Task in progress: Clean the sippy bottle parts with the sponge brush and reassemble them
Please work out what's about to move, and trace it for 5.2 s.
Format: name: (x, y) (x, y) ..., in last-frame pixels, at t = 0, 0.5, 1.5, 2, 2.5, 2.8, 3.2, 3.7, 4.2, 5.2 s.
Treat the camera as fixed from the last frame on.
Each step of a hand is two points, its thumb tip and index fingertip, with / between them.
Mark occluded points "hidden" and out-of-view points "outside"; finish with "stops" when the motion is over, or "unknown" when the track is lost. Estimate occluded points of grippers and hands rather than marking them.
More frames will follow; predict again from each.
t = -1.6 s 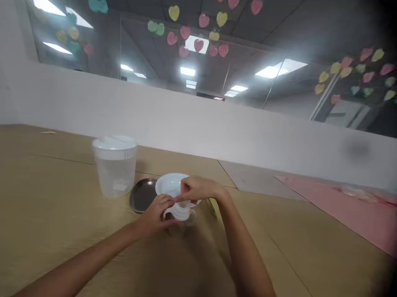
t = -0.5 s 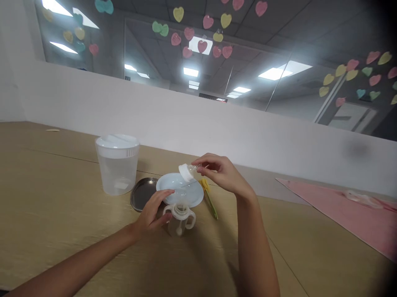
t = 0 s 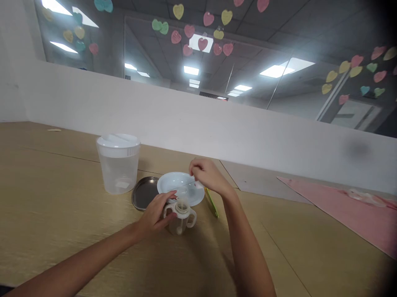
white screw collar ring: hidden hidden hidden hidden (185, 183) (165, 190) (162, 186) (159, 187) (159, 191) (165, 197)
clear silicone nipple: hidden hidden hidden hidden (185, 175) (177, 177) (166, 181) (166, 183) (173, 186) (190, 191)
clear straw with white weight: (185, 198) (185, 189) hidden hidden hidden hidden hidden hidden hidden hidden
left hand: (175, 213)/(176, 192) (175, 213)/(176, 191) (176, 213)/(180, 198) (176, 213)/(180, 198) (170, 203)/(173, 188) (170, 202)/(172, 188) (166, 191)/(164, 177) (164, 193)/(160, 180) (163, 195)/(160, 183) (167, 204)/(166, 189)
right hand: (196, 170)/(191, 176) (184, 196)/(182, 189) (181, 193)/(188, 190) (174, 171)/(176, 175) (184, 170)/(176, 166) (167, 180)/(157, 166) (163, 183)/(153, 167) (167, 187)/(161, 182) (167, 187)/(162, 187) (190, 169)/(187, 168)

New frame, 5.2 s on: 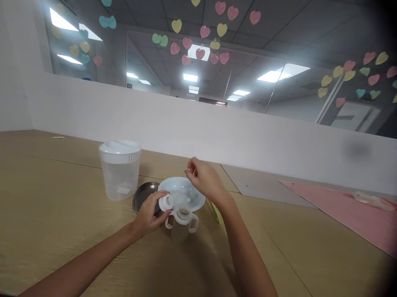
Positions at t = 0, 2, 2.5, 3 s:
white screw collar ring: (166, 202) (175, 203) stops
left hand: (168, 209)/(167, 194) (166, 196)/(165, 186) (123, 176)/(95, 167) (133, 179)/(105, 167)
right hand: (189, 174)/(187, 173) (226, 189)/(232, 195) unknown

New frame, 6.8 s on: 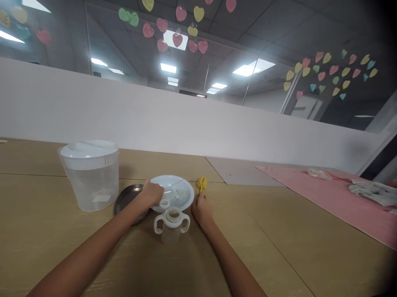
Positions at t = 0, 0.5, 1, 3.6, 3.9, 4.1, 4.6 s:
clear straw with white weight: hidden hidden (177, 173) (127, 208) stops
clear dome bottle cap: (170, 194) (170, 194) (170, 194) (170, 194) (170, 194) (170, 194) (172, 185)
yellow sponge brush with green handle: (200, 192) (204, 188) (205, 181) (188, 184) (187, 185) (190, 183) (190, 182)
left hand: (157, 196)/(158, 199) (163, 189)/(162, 190) (175, 174)/(175, 169) (136, 196)/(141, 196) (141, 189)/(143, 187) (149, 182)/(153, 180) (165, 194)/(168, 185)
right hand: (197, 201)/(196, 198) (205, 198)/(208, 194) (204, 197)/(201, 193) (193, 196)/(195, 206) stops

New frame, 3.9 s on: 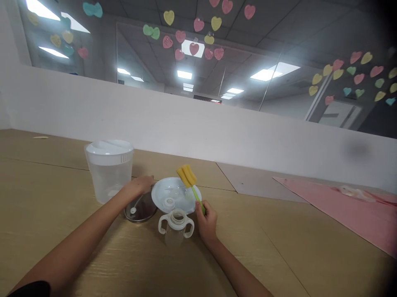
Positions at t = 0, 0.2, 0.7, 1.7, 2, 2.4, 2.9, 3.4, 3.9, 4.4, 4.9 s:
clear silicone nipple: (189, 196) (189, 196) hidden hidden hidden hidden hidden hidden hidden (184, 195) (174, 175)
clear dome bottle cap: (175, 193) (175, 193) (177, 187) (184, 173) (179, 180) (172, 175) (145, 182) (144, 187) (144, 195) stops
left hand: (150, 189)/(152, 187) (158, 183)/(162, 181) (173, 196)/(176, 188) (184, 176)/(183, 167) (185, 181)/(175, 179) (178, 183)/(182, 169) (146, 187)/(150, 176) (152, 188)/(154, 182) (186, 202)/(190, 198) (181, 199)/(185, 203) (170, 171)/(170, 172)

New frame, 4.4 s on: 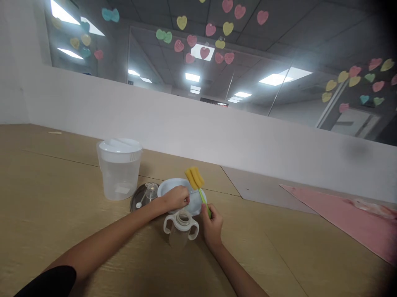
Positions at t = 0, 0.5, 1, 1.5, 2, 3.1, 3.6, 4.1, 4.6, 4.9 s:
white screw collar ring: (180, 206) (180, 206) (180, 206) (180, 206) (180, 206) (180, 206) (180, 206) (180, 205) (175, 199) (172, 169)
clear silicone nipple: (189, 196) (182, 176) (187, 174) (183, 172) (179, 168) (158, 196) (151, 205) stops
left hand: (186, 200)/(189, 205) (177, 172)/(176, 173) (185, 175)/(186, 177) (181, 174)/(186, 170) (179, 169)/(180, 161) unknown

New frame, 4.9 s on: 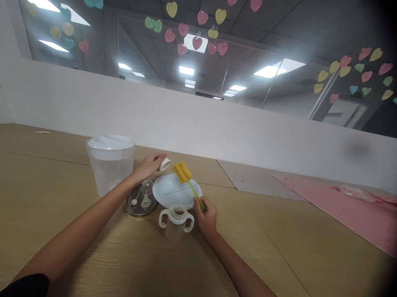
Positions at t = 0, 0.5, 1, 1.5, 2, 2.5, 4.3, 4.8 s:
white screw collar ring: (165, 164) (176, 166) (177, 168) (168, 157) (173, 170) (173, 172) hidden hidden
left hand: (169, 155)/(164, 165) (180, 158)/(180, 161) (181, 162)/(178, 155) (172, 162)/(174, 146) (177, 176)/(180, 144) (179, 177)/(180, 144) unknown
right hand: (195, 199)/(197, 208) (195, 201)/(197, 212) (195, 202)/(196, 212) (194, 201)/(195, 211) (199, 196)/(198, 204) (197, 198)/(194, 188) (199, 197)/(195, 193) (196, 198)/(193, 195)

